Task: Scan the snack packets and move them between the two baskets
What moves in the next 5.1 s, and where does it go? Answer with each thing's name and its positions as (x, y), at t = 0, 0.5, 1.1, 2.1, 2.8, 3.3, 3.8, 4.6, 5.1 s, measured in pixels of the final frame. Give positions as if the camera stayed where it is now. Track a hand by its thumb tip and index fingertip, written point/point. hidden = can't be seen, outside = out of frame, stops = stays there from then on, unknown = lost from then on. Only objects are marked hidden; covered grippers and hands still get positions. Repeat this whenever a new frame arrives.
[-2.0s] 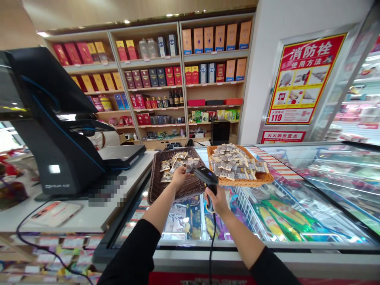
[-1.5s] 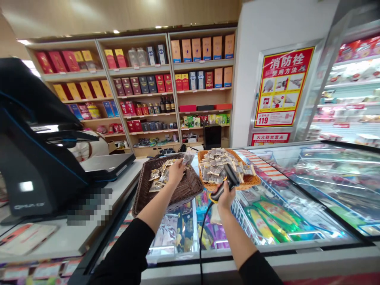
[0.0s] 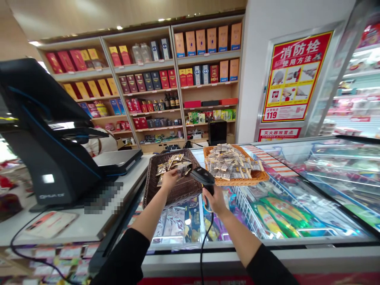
black corded barcode scanner: (204, 179) (204, 181) (243, 175) (213, 175) (201, 182) (201, 182) (236, 172) (213, 175) (212, 175)
small snack packet: (183, 169) (187, 168) (219, 148) hidden hidden hidden hidden hidden hidden
small snack packet: hidden hidden hidden (170, 175) (178, 163) (178, 163) (208, 148) hidden hidden
small snack packet: hidden hidden hidden hidden hidden hidden (163, 169) (171, 172) (177, 174)
left hand: (181, 174)/(181, 169) (187, 174)/(188, 169) (217, 153)/(221, 148) (173, 185)/(168, 177) (177, 168)/(174, 167) (178, 168)/(173, 168) (208, 155)/(208, 153) unknown
right hand: (203, 188)/(205, 192) (202, 190)/(202, 190) (240, 175)/(237, 177) (209, 184)/(211, 185) (201, 191)/(200, 188) (201, 191)/(201, 191) (233, 174)/(230, 177) (209, 181)/(210, 186) (209, 182)/(210, 186)

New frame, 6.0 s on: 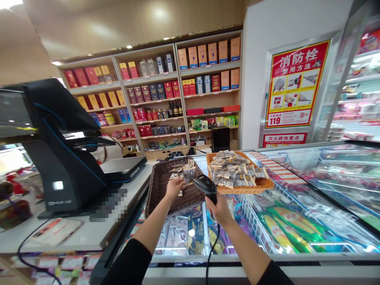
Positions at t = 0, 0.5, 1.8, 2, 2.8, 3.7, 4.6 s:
black corded barcode scanner: (207, 188) (212, 184) (214, 185) (213, 185) (207, 188) (259, 187) (220, 182)
small snack packet: hidden hidden (181, 173) (185, 174) (185, 170) (241, 163) hidden
left hand: (188, 181)/(186, 181) (188, 180)/(187, 180) (187, 176)/(187, 178) (190, 174)/(190, 173) (183, 170)/(184, 172) (239, 175)/(249, 170) (182, 185)/(186, 176)
right hand: (206, 197)/(206, 197) (211, 193)/(211, 199) (210, 194)/(210, 198) (208, 195)/(210, 199) (207, 198)/(209, 199) (256, 185)/(250, 186) (216, 187)/(216, 193)

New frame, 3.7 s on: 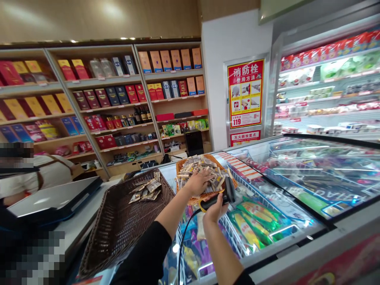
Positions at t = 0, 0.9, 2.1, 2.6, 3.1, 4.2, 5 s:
black corded barcode scanner: (224, 194) (186, 197) (179, 202) (176, 204) (202, 192) (209, 181) (186, 194)
small snack packet: hidden (143, 193) (157, 196) (156, 194) (162, 185) (199, 234) (199, 234)
left hand: (206, 183)/(215, 176) (148, 207)/(153, 194) (153, 201)/(155, 196) (154, 199)/(155, 196) (157, 191)/(161, 185) (167, 186)/(176, 176) (141, 199)/(144, 195)
right hand: (221, 192)/(217, 194) (182, 204)/(184, 210) (176, 213)/(179, 220) (175, 215)/(178, 222) (199, 196)/(200, 199) (207, 184)/(207, 187) (184, 200)/(185, 203)

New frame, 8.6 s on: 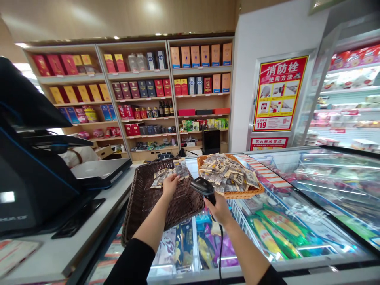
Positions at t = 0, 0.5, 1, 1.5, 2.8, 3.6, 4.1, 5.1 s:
black corded barcode scanner: (204, 189) (205, 189) (241, 183) hidden (206, 189) (209, 187) (247, 183) (203, 188)
small snack packet: (181, 169) (181, 169) (204, 166) (212, 162) hidden hidden hidden hidden
small snack packet: hidden hidden hidden hidden (177, 172) (186, 175) (223, 160) hidden
left hand: (180, 176)/(180, 175) (181, 176)/(180, 176) (201, 167)/(200, 167) (210, 166)/(208, 165) (177, 180)/(178, 179) (184, 182)/(185, 181) (216, 167)/(226, 164) (173, 188)/(168, 174)
right hand: (205, 199)/(205, 198) (205, 198)/(206, 200) (238, 183)/(236, 182) unknown

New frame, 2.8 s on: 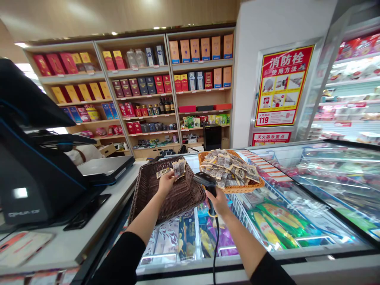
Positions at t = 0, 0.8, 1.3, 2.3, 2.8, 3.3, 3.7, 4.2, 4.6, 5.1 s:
black corded barcode scanner: (207, 184) (209, 181) (247, 177) (204, 182) (203, 182) (205, 183) (204, 186) (204, 187) (237, 176) (248, 176)
small snack packet: (178, 168) (187, 170) (224, 155) hidden hidden hidden hidden hidden hidden hidden
small snack packet: hidden hidden (176, 173) (176, 173) (177, 174) (179, 172) (180, 170) (181, 170) (193, 160) (223, 155)
left hand: (179, 176)/(179, 174) (185, 177)/(187, 176) (217, 162)/(227, 159) (175, 183)/(170, 170) (175, 184)/(174, 180) unknown
right hand: (205, 190)/(207, 194) (209, 187)/(210, 193) (244, 177)/(242, 181) (204, 190)/(204, 187) (204, 190)/(203, 188) (206, 192)/(205, 192) (205, 195)/(206, 194) (205, 196)/(206, 196) (232, 178)/(230, 181) (244, 176)/(242, 180)

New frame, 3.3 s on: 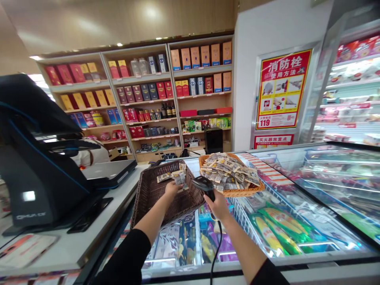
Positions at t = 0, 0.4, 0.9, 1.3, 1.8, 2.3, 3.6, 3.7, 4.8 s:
black corded barcode scanner: (204, 187) (204, 190) (203, 191) (236, 179) (248, 179) (209, 182) (205, 187) (204, 187) (264, 185)
small snack packet: (179, 176) (180, 174) (181, 173) (193, 164) (222, 159) hidden hidden hidden hidden
small snack packet: hidden hidden hidden hidden (182, 174) (179, 175) (180, 185) (177, 176) (229, 166)
right hand: (205, 195)/(205, 195) (205, 198)/(205, 197) (204, 200)/(206, 200) (231, 181)/(230, 184) (244, 180)/(242, 184) (209, 189)/(209, 188) (205, 196)/(205, 195) (205, 197)/(205, 196) (264, 185)/(258, 187)

